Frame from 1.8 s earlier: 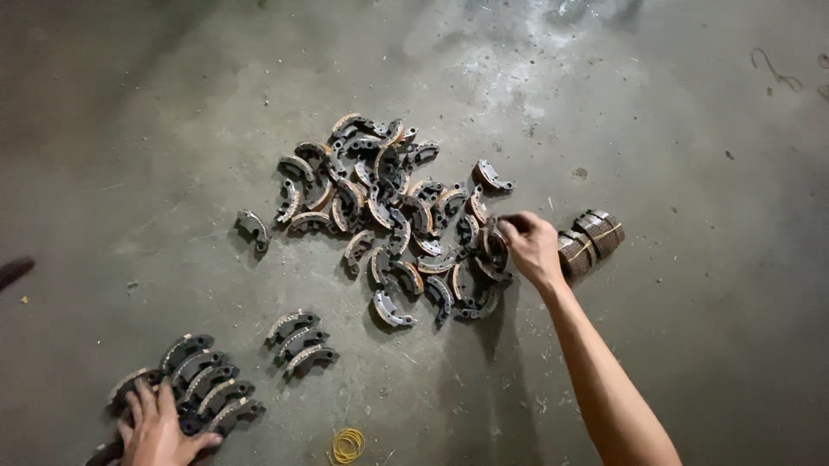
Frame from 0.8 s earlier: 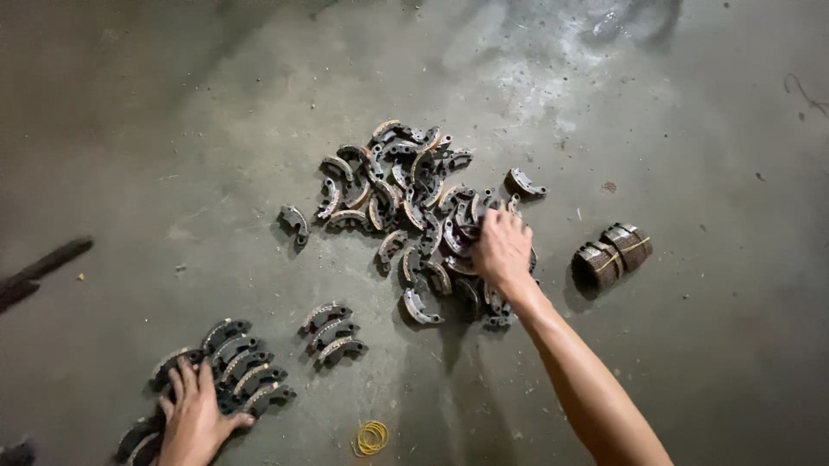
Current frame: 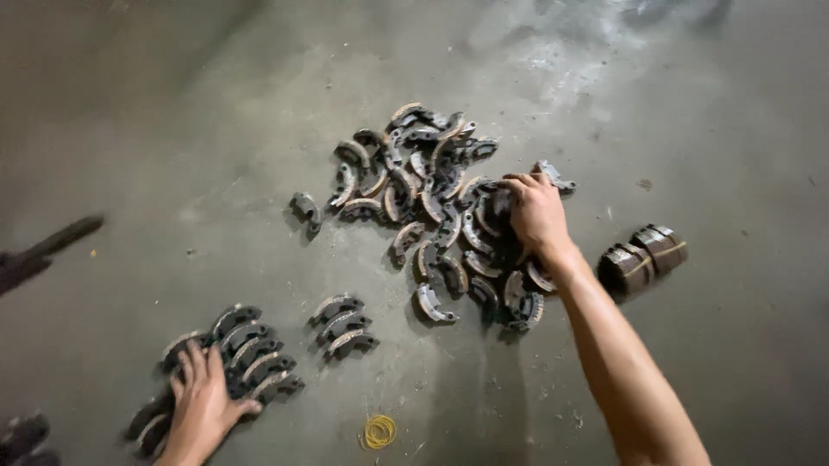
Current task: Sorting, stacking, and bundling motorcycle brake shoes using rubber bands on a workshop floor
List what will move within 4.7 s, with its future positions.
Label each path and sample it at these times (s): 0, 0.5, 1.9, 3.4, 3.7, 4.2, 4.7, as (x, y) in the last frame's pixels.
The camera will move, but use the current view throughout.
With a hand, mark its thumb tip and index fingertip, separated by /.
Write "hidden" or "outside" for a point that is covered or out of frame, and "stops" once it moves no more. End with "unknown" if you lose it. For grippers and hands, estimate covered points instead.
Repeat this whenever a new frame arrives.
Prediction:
worn dark brake shoe: (505, 201) (531, 188) (217, 352) hidden hidden hidden hidden
left hand: (260, 406)/(213, 349) (285, 396)/(243, 339) (175, 384)/(167, 366) (245, 392)/(217, 351) (253, 403)/(215, 357) (254, 406)/(210, 357) (253, 416)/(211, 365)
right hand: (515, 197)/(502, 180) (505, 200)/(521, 194) (206, 386)/(217, 358) (377, 337)/(379, 326) (371, 370)/(372, 358) (436, 328)/(439, 321) (544, 292)/(537, 273)

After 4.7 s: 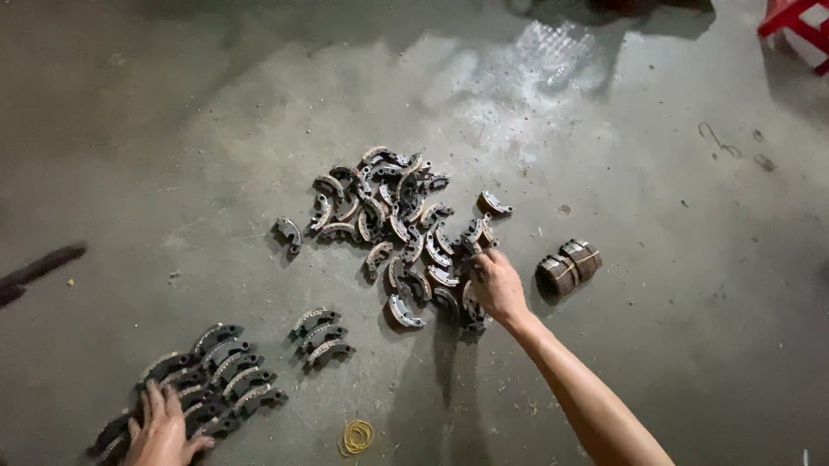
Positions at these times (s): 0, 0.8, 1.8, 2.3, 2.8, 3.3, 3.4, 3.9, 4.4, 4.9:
left hand: (212, 441)/(166, 391) (204, 433)/(161, 381) (208, 448)/(154, 401) (205, 442)/(156, 391) (214, 437)/(167, 385) (250, 340)/(231, 306) (280, 318)/(263, 286) (311, 316)/(302, 284) (307, 321)/(295, 289) (298, 326)/(285, 291)
right hand: (474, 274)/(467, 258) (463, 277)/(473, 238) (415, 179)/(404, 170) (447, 211)/(443, 200) (430, 219)/(436, 205) (424, 221)/(427, 212) stops

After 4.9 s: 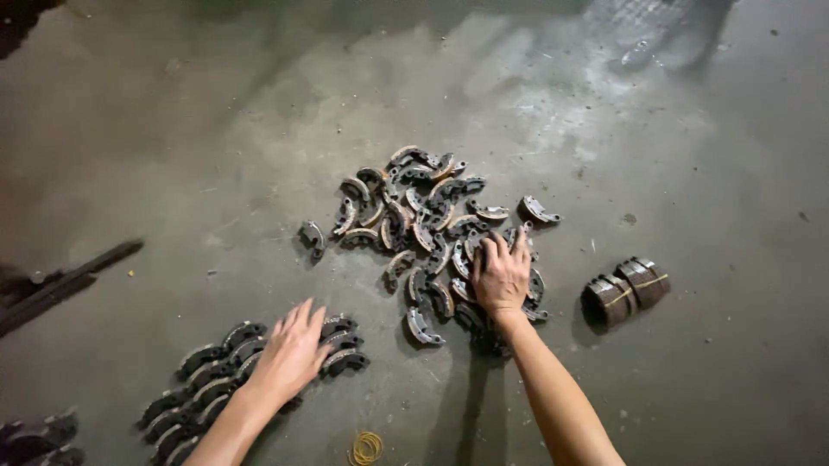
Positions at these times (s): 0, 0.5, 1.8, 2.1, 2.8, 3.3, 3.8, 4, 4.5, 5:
curved brake shoe with pale metal side: (345, 216) (345, 216) (345, 216) (345, 216) (345, 216) (345, 216) (345, 216) (328, 225) (279, 251) (133, 361)
left hand: (325, 348)/(318, 309) (322, 346)/(315, 306) (328, 337)/(321, 303) (330, 340)/(322, 306) (332, 339)/(325, 306) (333, 341)/(326, 306) (334, 240)/(326, 231) (352, 240)/(342, 231) (297, 242)/(308, 240) (178, 355)/(179, 343)
right hand: (478, 252)/(486, 240) (475, 252)/(484, 237) (474, 250)/(479, 242) (475, 248)/(478, 239) (478, 247)/(482, 240) (480, 246)/(484, 239) (480, 250)/(483, 241) (483, 257)/(484, 246) (494, 263)/(499, 252) (528, 247)/(534, 244)

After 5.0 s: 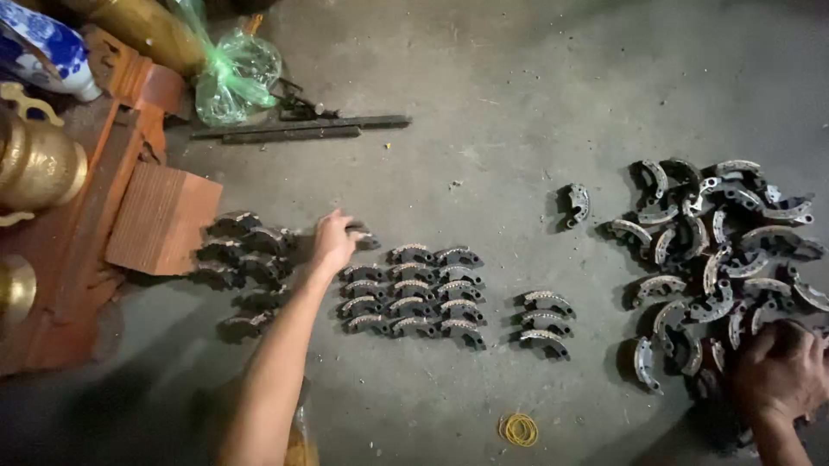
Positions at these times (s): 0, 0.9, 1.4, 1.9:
curved brake shoe with pale metal side: (359, 234) (421, 283) stops
dark curved brake shoe: (683, 171) (663, 175) (651, 177) (390, 225)
brake shoe with brown lining: (653, 177) (581, 187) (552, 191) (668, 161)
left hand: (360, 234)/(361, 224) (639, 215)/(635, 201) (638, 192)/(629, 162) (382, 233)/(380, 212)
right hand: (768, 329)/(777, 330) (718, 334)/(733, 323) (707, 319)/(723, 305) (809, 314)/(817, 318)

